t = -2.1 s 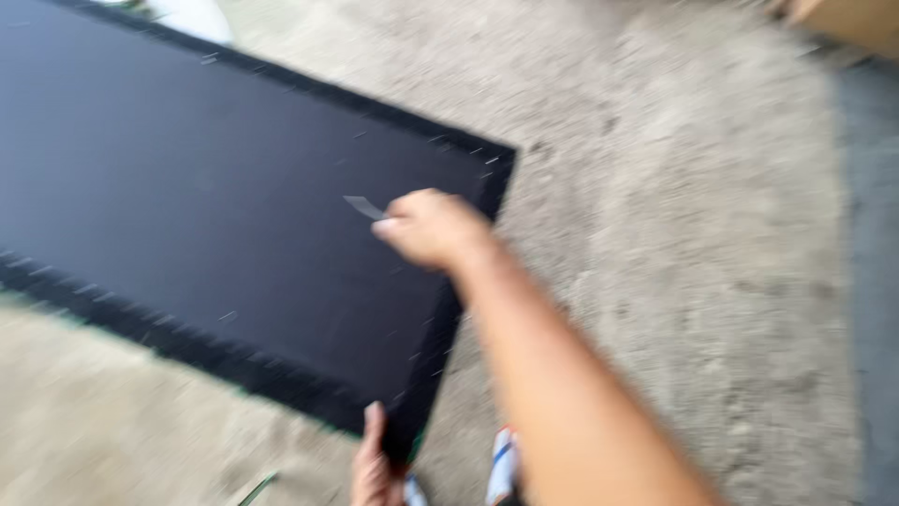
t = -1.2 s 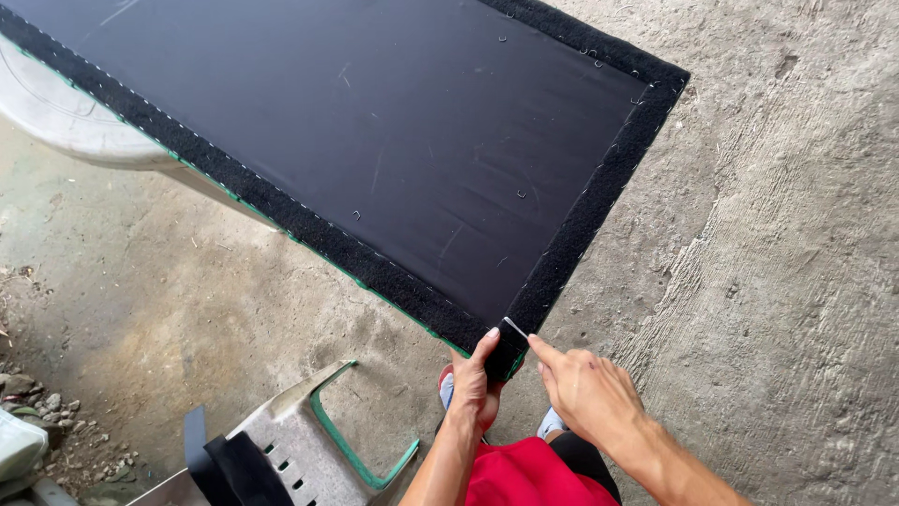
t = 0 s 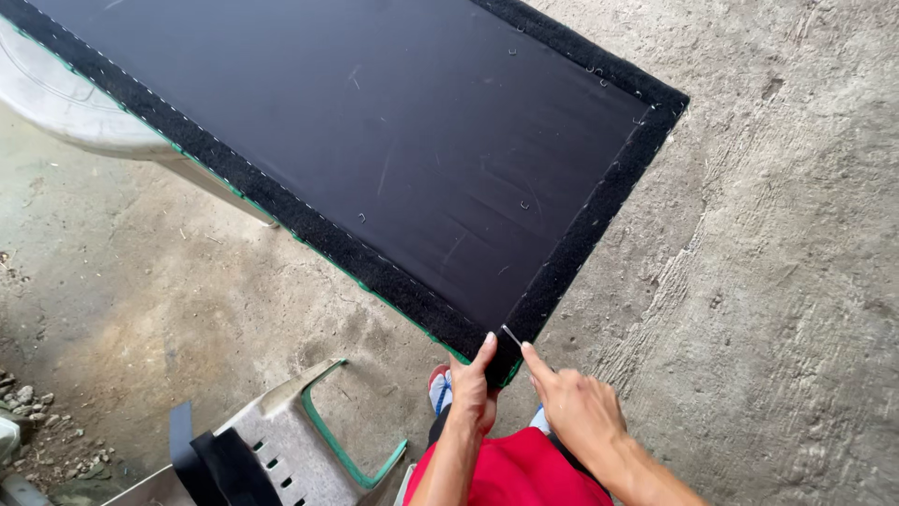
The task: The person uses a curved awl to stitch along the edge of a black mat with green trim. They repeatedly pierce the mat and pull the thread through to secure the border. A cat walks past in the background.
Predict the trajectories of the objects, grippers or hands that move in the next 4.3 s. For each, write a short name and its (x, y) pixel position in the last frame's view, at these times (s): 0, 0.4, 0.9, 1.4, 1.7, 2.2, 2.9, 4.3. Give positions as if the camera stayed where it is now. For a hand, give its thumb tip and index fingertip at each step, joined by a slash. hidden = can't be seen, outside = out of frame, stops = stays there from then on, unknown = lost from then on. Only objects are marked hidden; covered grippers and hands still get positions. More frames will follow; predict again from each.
screwdriver-like awl with dark handle: (532, 354) (523, 352) (527, 362) (531, 366) (571, 362) (562, 382) (546, 364) (545, 326)
right hand: (536, 382)/(527, 342) (523, 376)/(521, 342) (526, 380)/(522, 346) (520, 367)/(533, 324) (568, 369)/(561, 341) (561, 393)/(558, 366) (562, 390)/(550, 356) (543, 339)/(551, 330)

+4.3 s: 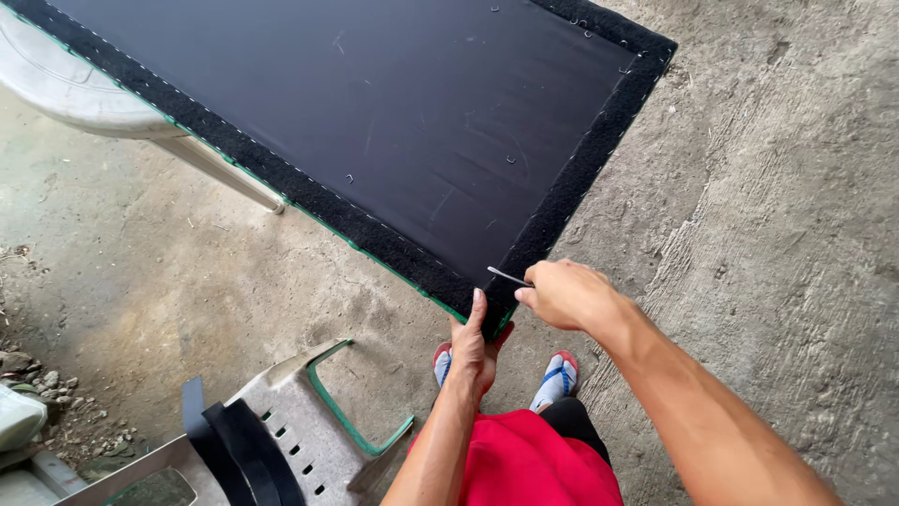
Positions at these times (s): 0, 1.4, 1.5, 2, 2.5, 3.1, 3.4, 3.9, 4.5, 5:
screwdriver-like awl with dark handle: (525, 284) (529, 302) (527, 297) (504, 301) (507, 286) (508, 264) (508, 276) stops
left hand: (478, 292)/(469, 287) (501, 294)/(465, 287) (502, 294)/(463, 288) (481, 306)/(445, 308) (487, 300)/(446, 316) (497, 277)/(456, 314) (495, 282)/(464, 326) (489, 283)/(467, 323) (488, 285)/(466, 326) (489, 281)/(468, 319)
right hand: (523, 296)/(532, 289) (560, 332)/(528, 293) (562, 317)/(527, 290) (542, 302)/(501, 291) (537, 292)/(505, 279) (562, 273)/(503, 261) (545, 262)/(501, 272) (545, 270)/(502, 278) (554, 265)/(501, 276) (546, 264)/(500, 271)

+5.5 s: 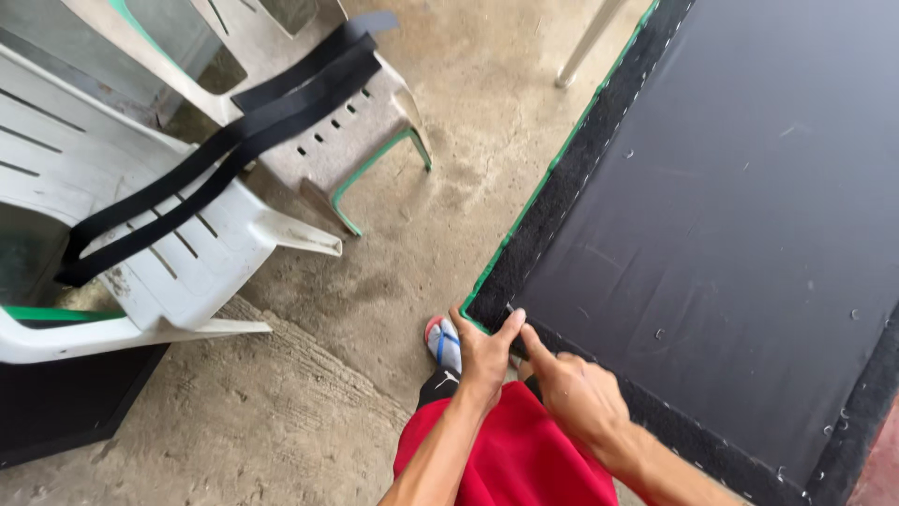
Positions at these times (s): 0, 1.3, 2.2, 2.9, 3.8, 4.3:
screwdriver-like awl with dark handle: (524, 323) (544, 364) (540, 374) (537, 360) (534, 369) (531, 366)
left hand: (521, 307)/(482, 293) (516, 308)/(476, 289) (515, 330)/(478, 290) (515, 318)/(474, 287) (512, 320)/(474, 290) (510, 330)/(478, 288)
right hand: (542, 363)/(526, 319) (563, 385)/(548, 396) (559, 387)/(545, 377) (543, 381)/(542, 343) (539, 384)/(537, 356) (541, 378)/(531, 391)

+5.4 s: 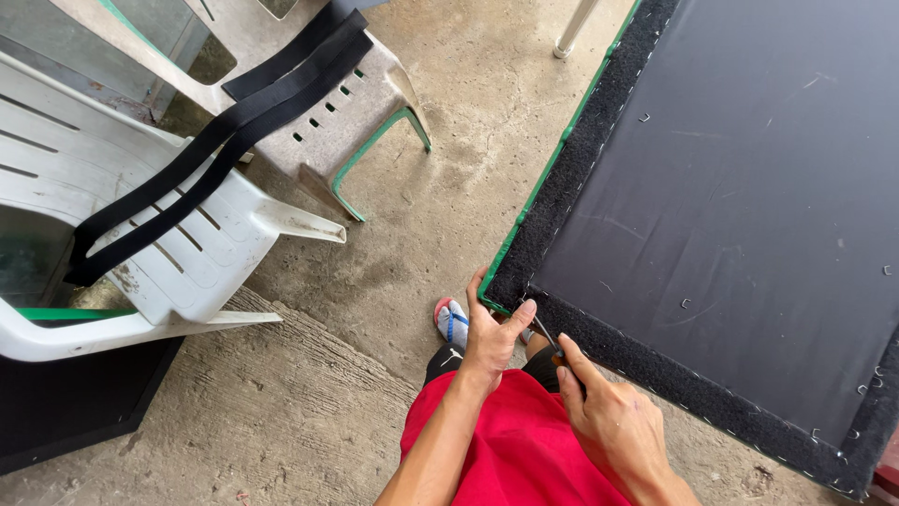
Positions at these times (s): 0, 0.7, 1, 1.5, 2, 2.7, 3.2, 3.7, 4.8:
screwdriver-like awl with dark handle: (558, 353) (551, 347) (551, 357) (553, 357) (565, 360) (575, 345) (582, 342) (573, 327) (579, 320)
left hand: (533, 304)/(489, 268) (526, 299)/(493, 269) (526, 303)/(488, 267) (470, 279)/(489, 261) (535, 319)/(483, 271) (538, 316)/(487, 273) (541, 316)/(495, 271) (530, 306)/(493, 274) (544, 308)/(478, 289)
right hand: (561, 372)/(566, 333) (555, 354)/(543, 343) (560, 368)/(558, 370) (564, 365)/(551, 379) (573, 376)/(577, 364) (584, 351)/(592, 346) (586, 348)/(594, 346) (576, 330)/(592, 329) (584, 317)/(601, 328)

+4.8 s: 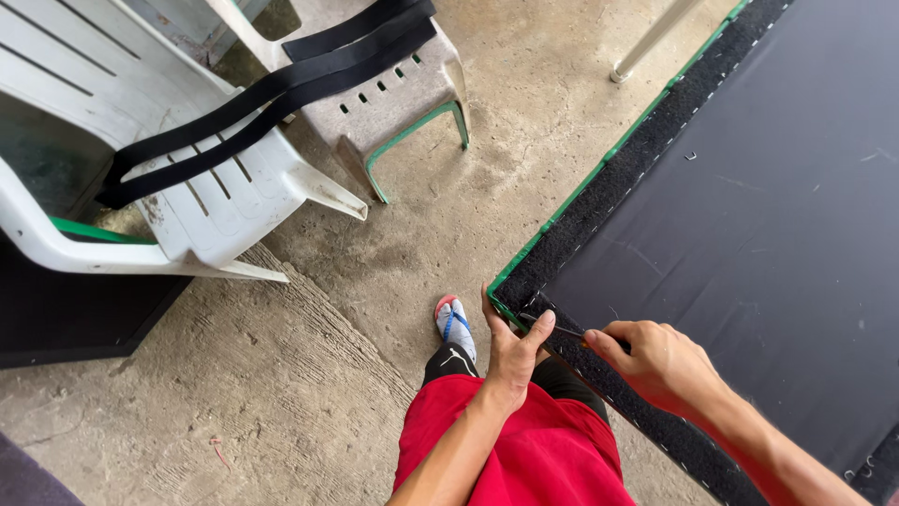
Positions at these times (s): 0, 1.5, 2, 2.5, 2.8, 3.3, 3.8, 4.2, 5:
screwdriver-like awl with dark handle: (583, 337) (582, 323) (553, 353) (583, 327) (574, 320) (575, 311) (584, 293) (586, 289) (577, 283)
left hand: (551, 318)/(489, 286) (463, 299)/(499, 277) (447, 295)/(495, 284) (522, 307)/(484, 275) (552, 319)/(493, 279) (549, 299)/(503, 279) (548, 297)/(508, 283) stops
right hand: (590, 335)/(603, 350) (582, 337)/(596, 324) (573, 375)/(582, 366) (592, 342)/(586, 303) (588, 337)/(576, 308) (594, 333)/(576, 306) (585, 300)/(576, 285) (594, 299)/(576, 278) (577, 286)/(569, 280)

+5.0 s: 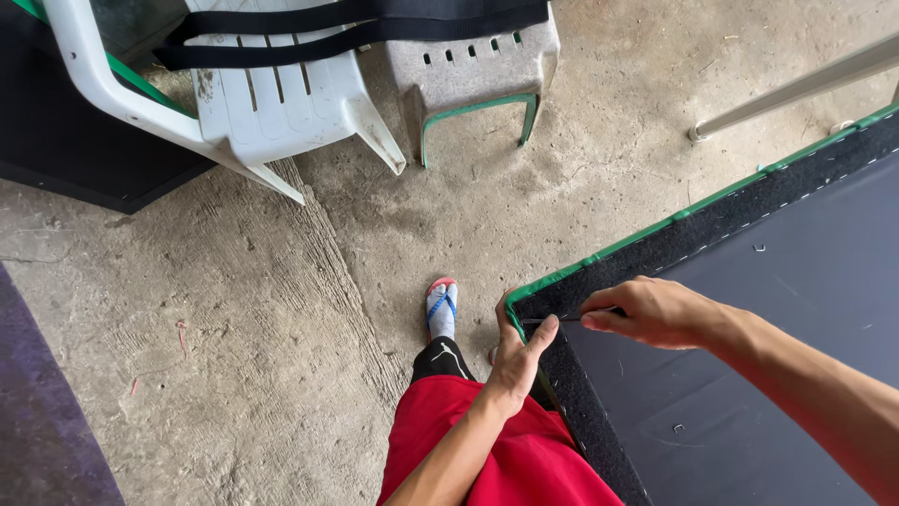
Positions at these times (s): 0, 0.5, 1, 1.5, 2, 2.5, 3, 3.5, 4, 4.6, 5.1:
screwdriver-like awl with dark handle: (583, 318) (581, 326) (578, 341) (565, 357) (573, 369) (561, 355) (560, 350) (561, 339) (567, 330) (567, 324) (578, 346)
left hand: (552, 320)/(517, 289) (556, 329)/(510, 289) (556, 339)/(508, 288) (539, 351)/(504, 287) (540, 347)/(508, 289) (545, 335)/(524, 302) (548, 329)/(528, 302) (546, 317)/(527, 296) (550, 319)/(525, 298) (543, 314)/(523, 292) (549, 324)/(521, 296)
right hand: (582, 320)/(576, 311) (587, 340)/(589, 323) (580, 336)/(588, 353) (568, 344)/(550, 350) (581, 390)/(572, 356) (571, 386)/(565, 348) (592, 392)/(568, 342) (573, 352)/(559, 329) (614, 361)/(571, 321) (571, 342)/(555, 318) (587, 365)/(574, 336)

